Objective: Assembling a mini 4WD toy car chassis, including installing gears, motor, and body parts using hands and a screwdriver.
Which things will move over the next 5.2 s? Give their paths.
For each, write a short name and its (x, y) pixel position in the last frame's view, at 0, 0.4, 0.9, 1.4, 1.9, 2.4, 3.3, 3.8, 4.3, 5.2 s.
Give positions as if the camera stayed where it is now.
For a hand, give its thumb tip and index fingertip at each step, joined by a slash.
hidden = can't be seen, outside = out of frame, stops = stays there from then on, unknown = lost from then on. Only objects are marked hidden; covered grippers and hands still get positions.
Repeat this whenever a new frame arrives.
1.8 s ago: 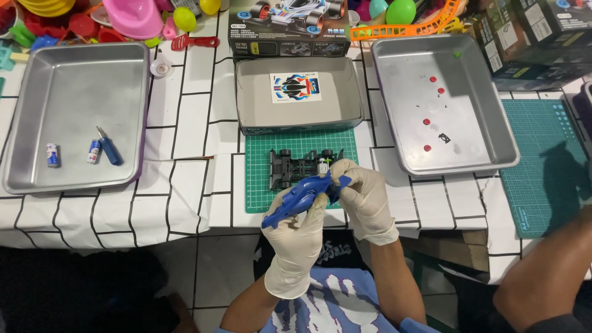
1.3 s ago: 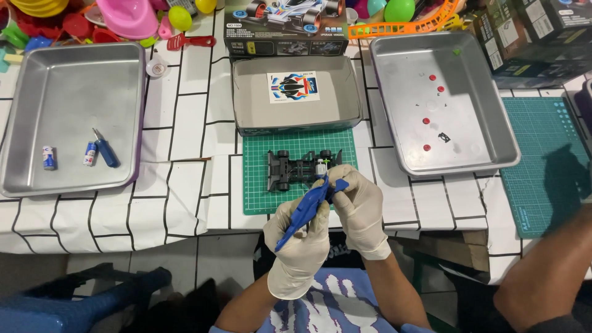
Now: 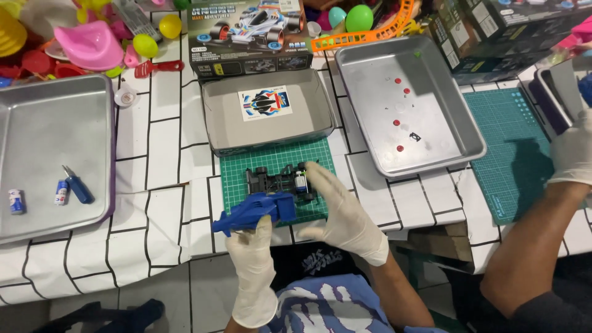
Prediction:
blue toy car body shell: (258, 212) (301, 177) (288, 180) (285, 183) (290, 180) (285, 176) (282, 190) (276, 191) (272, 189) (273, 187)
black toy car chassis: (278, 182) (278, 182) (279, 185) (279, 186) (290, 184) (288, 170) (279, 177) (274, 178) (268, 175) (270, 173)
small black body clip: (414, 137) (414, 137) (414, 137) (414, 137) (414, 137) (414, 137) (417, 136) (286, 214) (280, 210) (280, 206)
left hand: (270, 215)/(267, 212) (269, 240)/(268, 215) (269, 208)/(246, 172) (271, 211)/(248, 173) (289, 197)/(286, 165) (299, 201)/(267, 146) (280, 198)/(274, 168) (283, 189)/(264, 170) (249, 184)/(259, 170) (259, 180)/(260, 171)
right hand: (297, 238)/(309, 171) (323, 196)/(322, 161) (312, 191)/(303, 172) (308, 191)/(295, 172) (323, 175)/(328, 156) (295, 170)/(303, 142) (425, 138)/(425, 135) (294, 203)/(284, 205) (286, 201)/(279, 200) (284, 200)/(279, 198)

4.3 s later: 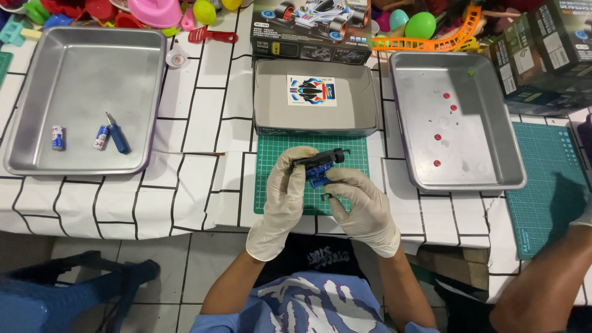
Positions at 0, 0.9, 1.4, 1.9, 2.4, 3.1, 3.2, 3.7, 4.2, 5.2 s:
blue toy car body shell: (318, 175) (320, 173) (321, 172) (323, 173) (323, 174) (323, 174) (323, 174) (326, 176) (325, 181) (326, 184)
black toy car chassis: (319, 160) (321, 158) (319, 159) (321, 161) (321, 162) (321, 163) (321, 163) (321, 165) (324, 166) (327, 169)
small black body clip: (326, 196) (327, 192) (329, 190) (331, 188) (331, 189) (333, 189) (333, 189) (337, 191) (334, 172) (335, 174)
left hand: (297, 165)/(310, 153) (307, 163)/(310, 154) (332, 184)/(315, 160) (328, 179)/(321, 156) (323, 176)/(321, 161) (325, 173)/(321, 160) (324, 174)/(322, 161) (325, 177)/(319, 156) (326, 176)/(314, 148) (323, 177)/(319, 148)
right hand: (328, 189)/(322, 187) (328, 187)/(324, 185) (329, 186)/(326, 183) (328, 184)/(328, 183) (329, 185)/(329, 184) (329, 185)/(328, 183) (330, 185)/(328, 183) (345, 182)/(333, 183) (339, 171)/(336, 171) (340, 170)/(337, 179)

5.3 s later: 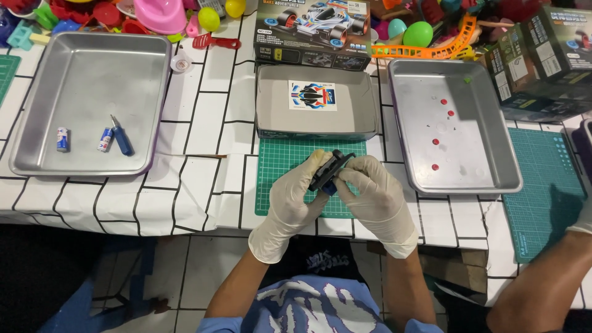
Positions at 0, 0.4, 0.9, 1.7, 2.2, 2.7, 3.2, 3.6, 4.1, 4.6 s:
black toy car chassis: (329, 171) (331, 170) (331, 180) (318, 183) (322, 192) stops
small red roller: (435, 167) (435, 167) (435, 167) (440, 155) (443, 150) (354, 167) (355, 168) (355, 169) (355, 168) (354, 143)
left hand: (325, 180)/(318, 148) (328, 189)/(320, 141) (331, 189)/(320, 146) (325, 165)/(315, 151) (333, 172)/(317, 148) (329, 217)/(315, 177) (323, 210)/(313, 176) (328, 216)/(312, 173) (329, 215)/(312, 173) (322, 247)/(303, 172)
right hand: (339, 174)/(341, 180) (342, 177)/(348, 151) (328, 182)/(335, 175) (436, 168)/(434, 166) (449, 148)/(445, 150) (355, 171)/(354, 164) (356, 170)/(355, 163) (356, 172)/(355, 164) (353, 172)/(354, 165) (451, 145)/(454, 137)

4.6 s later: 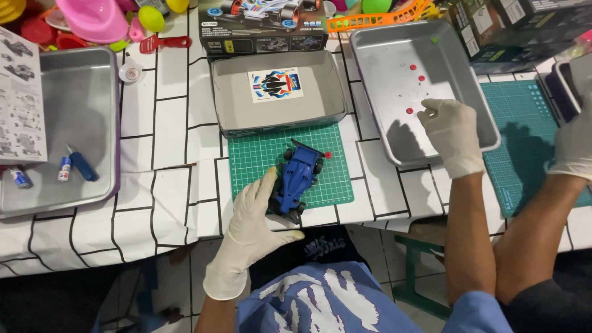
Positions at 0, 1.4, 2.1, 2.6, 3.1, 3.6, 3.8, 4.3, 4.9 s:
blue toy car body shell: (296, 178) (305, 161) (304, 162) (312, 155) (311, 155) (309, 160) (305, 169) (295, 170) (294, 169)
black toy car chassis: (295, 181) (305, 167) (304, 168) (312, 160) (311, 159) (310, 163) (307, 172) (297, 175) (296, 175)
small red roller: (328, 154) (328, 154) (328, 154) (328, 154) (325, 129) (333, 141) (337, 171) (321, 193) (320, 194)
small red roller: (409, 111) (329, 188) (331, 197) (331, 197) (334, 197) (314, 209) hidden hidden hidden
small red roller: (422, 79) (422, 79) (422, 79) (422, 79) (418, 74) (414, 68) (377, 107) (325, 154) (324, 154)
left hand: (304, 241)/(271, 169) (319, 208)/(292, 161) (318, 208)/(291, 163) (342, 174)/(282, 147) (326, 165)/(282, 149) (315, 177)/(290, 166) (294, 191)/(289, 159) (274, 187)/(295, 154) (276, 187)/(295, 155)
right hand: (422, 113)/(425, 104) (332, 192)/(329, 183) (327, 205)/(343, 205) (437, 81)/(430, 91) (444, 76)/(439, 88) (420, 61)/(417, 60) (377, 112)/(377, 98) (327, 158)/(325, 148) (326, 162)/(335, 160)

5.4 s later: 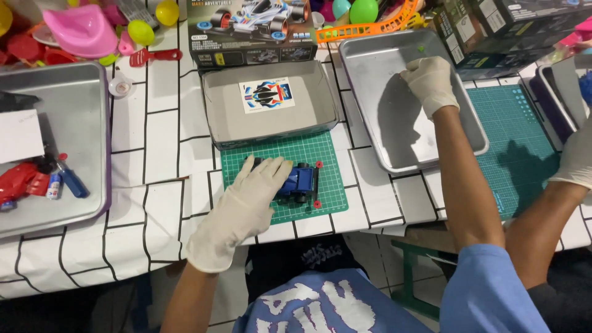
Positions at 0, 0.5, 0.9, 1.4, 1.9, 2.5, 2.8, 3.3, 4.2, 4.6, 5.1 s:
blue toy car body shell: (292, 182) (267, 174) (264, 178) (252, 177) (245, 178) (245, 179) (243, 180) (244, 180) (247, 176) (250, 175) (245, 178)
black toy car chassis: (294, 187) (268, 178) (263, 182) (252, 181) (245, 183) (246, 184) (244, 184) (245, 184) (246, 181) (250, 180) (246, 183)
small red roller: (354, 101) (301, 129) (255, 153) (249, 154) (249, 156) (250, 157) (252, 155) (249, 158) (250, 158) (247, 158) (244, 159)
left hand: (256, 204)/(291, 165) (310, 221)/(297, 187) (316, 221)/(301, 182) (315, 220)/(302, 186) (315, 219)/(301, 187) (315, 220)/(300, 190) (317, 218)/(301, 188) stops
right hand: (403, 73)/(404, 77) (394, 54)/(392, 66) (256, 155)/(248, 149) (246, 156)/(245, 150) (248, 157)/(247, 152) (247, 159)/(245, 153) (248, 158)/(250, 153) (250, 162)/(251, 153) (255, 156)/(253, 151) (248, 156)/(248, 156) (247, 158)/(254, 159)

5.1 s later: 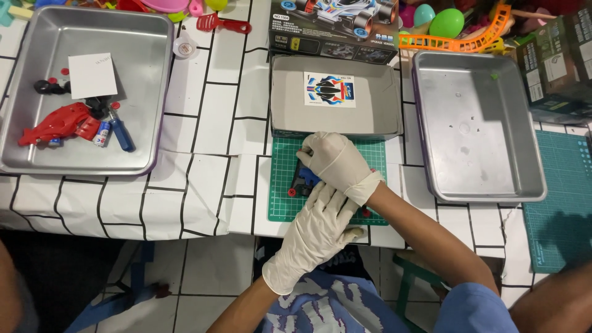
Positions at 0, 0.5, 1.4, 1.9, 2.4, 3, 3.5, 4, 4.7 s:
blue toy car body shell: (311, 176) (313, 177) (349, 185) (346, 184) (325, 175) stops
black toy car chassis: (308, 180) (310, 181) (341, 187) (338, 185) (319, 177) stops
tiny metal screw: hidden (483, 129) hidden hidden (420, 202) (407, 204) (403, 198) (397, 197) (380, 195)
left hand: (365, 227)/(359, 194) (360, 230)/(361, 194) (360, 217)/(367, 183) (351, 210)/(359, 175) (402, 211)/(404, 199) (393, 197)/(393, 200) (390, 195)/(388, 190) (384, 198)/(372, 189) (378, 196)/(361, 188)
right hand: (302, 152)/(308, 154) (302, 151)/(297, 149) (487, 127)/(484, 128) (493, 126)/(484, 124) (414, 191)/(411, 195) (394, 192)/(393, 201) (390, 186)/(385, 190) (386, 196)/(395, 182) (375, 191)/(382, 181)

